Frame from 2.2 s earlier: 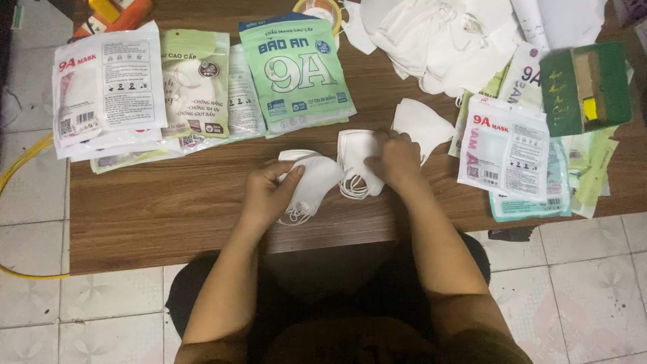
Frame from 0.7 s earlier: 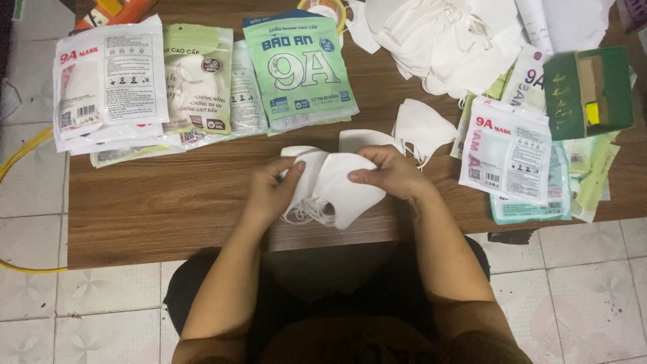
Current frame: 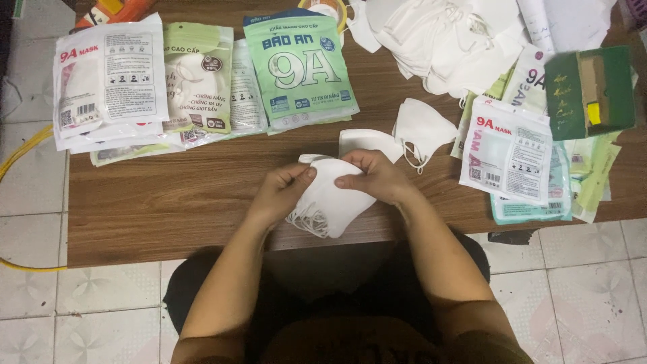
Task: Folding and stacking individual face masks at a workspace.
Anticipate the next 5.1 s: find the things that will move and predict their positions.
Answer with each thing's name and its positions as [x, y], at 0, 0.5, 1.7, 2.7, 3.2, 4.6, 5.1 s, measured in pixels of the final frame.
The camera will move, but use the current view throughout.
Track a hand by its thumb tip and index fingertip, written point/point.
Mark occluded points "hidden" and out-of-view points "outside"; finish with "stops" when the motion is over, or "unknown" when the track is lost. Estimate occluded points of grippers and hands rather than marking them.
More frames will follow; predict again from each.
stack of white face masks: [315, 194] [319, 189] [316, 181] [318, 173] [305, 171] [333, 176] [318, 169]
white folded face mask: [336, 195] [322, 191] hidden hidden hidden hidden hidden
white folded face mask: [369, 144] [369, 144] [361, 154] [330, 173] hidden hidden hidden
white folded face mask: hidden hidden hidden [372, 117] [372, 117] [373, 157] [375, 160]
left hand: [314, 173]/[323, 176] [301, 165]/[312, 167] [305, 166]/[306, 162] [307, 151]/[310, 150] [284, 152]/[290, 152] [312, 156]/[312, 154] [293, 151]/[301, 146]
right hand: [338, 184]/[338, 171] [338, 166]/[335, 161] [368, 154]/[376, 129] [334, 159]/[336, 155] [381, 137]/[387, 113] [388, 137]/[387, 129] [395, 135]/[394, 125]

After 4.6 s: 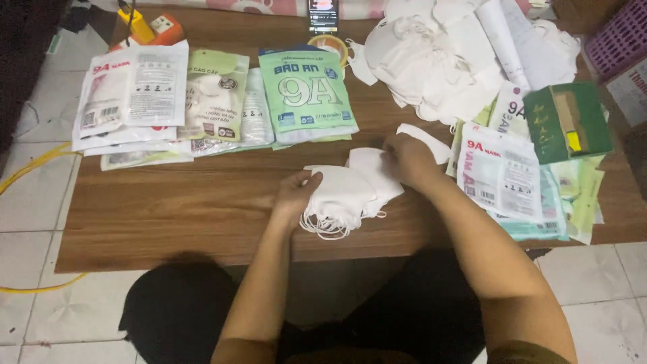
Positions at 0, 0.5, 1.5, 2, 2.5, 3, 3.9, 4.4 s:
stack of white face masks: [336, 197] [325, 181] [325, 177] [311, 168] [324, 175] [337, 185] [343, 180] [337, 181]
white folded face mask: [376, 172] [380, 163] [329, 169] hidden hidden hidden hidden hidden
white folded face mask: hidden hidden [376, 179] [372, 160] [382, 151] [350, 178] [348, 176] [340, 177]
white folded face mask: [427, 144] [427, 144] [427, 144] [427, 144] [427, 144] [427, 144] [427, 144] [407, 134]
left hand: [316, 176]/[316, 176] [302, 163]/[308, 161] [294, 158]/[293, 148] [278, 155]/[288, 140] [311, 164]/[313, 156] [313, 165]/[319, 163] [319, 166]/[321, 166] [306, 165]/[308, 167]
right hand: [388, 157]/[386, 151] [397, 146]/[395, 138] [372, 173]/[377, 152] [386, 152]/[384, 142] [399, 135]/[404, 117] [364, 158]/[366, 149] [372, 144]/[370, 134] [410, 147]/[420, 120]

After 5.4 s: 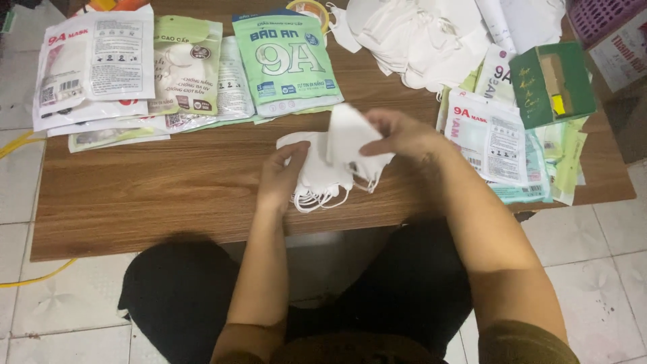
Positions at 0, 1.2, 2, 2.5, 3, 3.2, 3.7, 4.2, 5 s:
stack of white face masks: [317, 168] [324, 172] [323, 174] [320, 171] [345, 159] [382, 134] [381, 128] stops
white folded face mask: [356, 144] [331, 170] [336, 166] [304, 138] [270, 139] [288, 145] [309, 155] [302, 156] hidden
white folded face mask: hidden hidden hidden hidden hidden hidden [383, 133] [387, 130] [335, 171]
left hand: [306, 151]/[309, 145] [302, 149]/[309, 146] [295, 148]/[305, 138] [269, 143]/[274, 127] [239, 148]/[239, 128] [255, 147]/[259, 128] [279, 148]/[285, 137] [280, 148]/[283, 137] [292, 150]/[299, 143]
right hand: [361, 153]/[356, 129] [334, 149]/[327, 146] [337, 145]/[336, 148] [326, 119]/[325, 120] [318, 173]/[318, 163] [356, 145]/[355, 135] [387, 130]/[390, 114] [389, 115]/[391, 106] [334, 151]/[332, 142]

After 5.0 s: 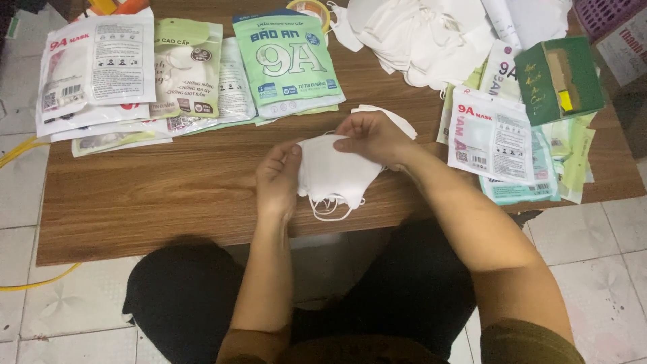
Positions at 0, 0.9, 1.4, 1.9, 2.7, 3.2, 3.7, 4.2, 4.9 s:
white folded face mask: [339, 170] [353, 177] [353, 177] [353, 177] [353, 177] [353, 177] [339, 168] [344, 144] [350, 188]
small bunch of white face masks: hidden [317, 156] [320, 160] [318, 163] [273, 134] [275, 137] [277, 139] [277, 140] [329, 183]
left hand: [296, 149]/[303, 142] [271, 146]/[277, 136] [277, 144]/[281, 136] [277, 144]/[283, 136] [246, 140]/[235, 123] [245, 142]/[237, 126] [250, 144]/[242, 127] [252, 143]/[245, 127] [315, 163]/[322, 149]
right hand: [338, 150]/[336, 140] [351, 149]/[349, 125] [343, 141]/[342, 139] [333, 145]/[334, 139] [373, 138]/[376, 133] [367, 153]/[372, 144] [363, 153]/[366, 145] [362, 124]/[355, 120] [336, 159]/[334, 154]

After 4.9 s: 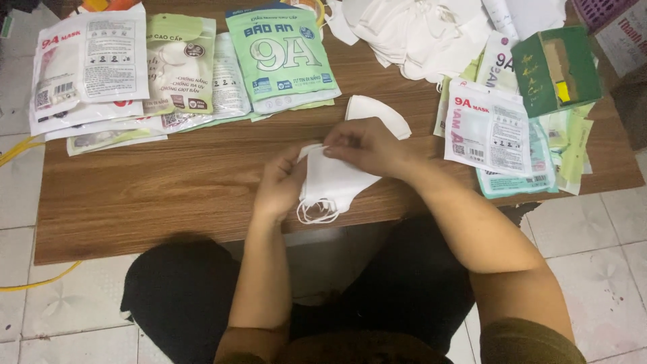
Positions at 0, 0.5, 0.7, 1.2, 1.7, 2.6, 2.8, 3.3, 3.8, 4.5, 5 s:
white folded face mask: [338, 179] [351, 180] hidden hidden hidden hidden hidden hidden hidden hidden hidden
small bunch of white face masks: [326, 180] [329, 180] [318, 162] [311, 157] [307, 155] [306, 156] [296, 154] [321, 167] [309, 157] [309, 157] [303, 158]
white folded face mask: hidden hidden hidden [367, 123] [367, 123] [366, 129] [357, 110] [333, 168] [312, 155] hidden hidden
white folded face mask: hidden hidden hidden hidden hidden hidden hidden hidden [371, 131] [363, 130] [357, 130]
left hand: [311, 159]/[318, 145] [320, 161]/[321, 142] [297, 155]/[296, 131] [284, 152]/[295, 138] [285, 154]/[296, 142] [284, 154]/[294, 141] [285, 149]/[288, 139] [301, 150]/[305, 146] [286, 145]/[290, 143] stops
right hand: [332, 155]/[329, 150] [329, 153]/[329, 148] [351, 116]/[352, 110] [363, 132]/[383, 100] [384, 108]/[386, 109] [377, 118]/[378, 110] [375, 96]/[375, 89] [336, 148]/[331, 142] [381, 118]/[384, 107] [378, 129]/[381, 124] [367, 115]/[366, 111]

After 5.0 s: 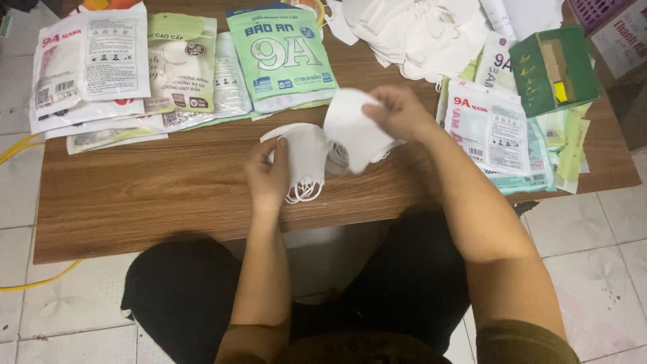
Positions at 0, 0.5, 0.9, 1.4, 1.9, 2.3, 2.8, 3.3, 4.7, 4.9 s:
small bunch of white face masks: [302, 155] [319, 164] [312, 157] [312, 157] [300, 155] [305, 156] [320, 164] [317, 165] stops
white folded face mask: [356, 126] [331, 164] [316, 155] hidden hidden hidden hidden hidden hidden hidden
white folded face mask: hidden hidden [367, 129] [367, 129] [354, 124] [369, 113] [332, 160] [322, 163] hidden hidden
left hand: [283, 141]/[287, 140] [295, 147]/[302, 144] [290, 144]/[293, 142] [289, 145]/[291, 141] [273, 143]/[270, 139] [279, 142]/[275, 138] [285, 148]/[287, 145] stops
right hand: [366, 111]/[365, 107] [336, 146]/[332, 143] [361, 113]/[357, 108] [377, 131]/[381, 118] [363, 119]/[367, 115] [378, 95]/[374, 89] [339, 141]/[340, 136] [335, 140]/[330, 137] [331, 147]/[331, 144] [325, 150]/[327, 146]

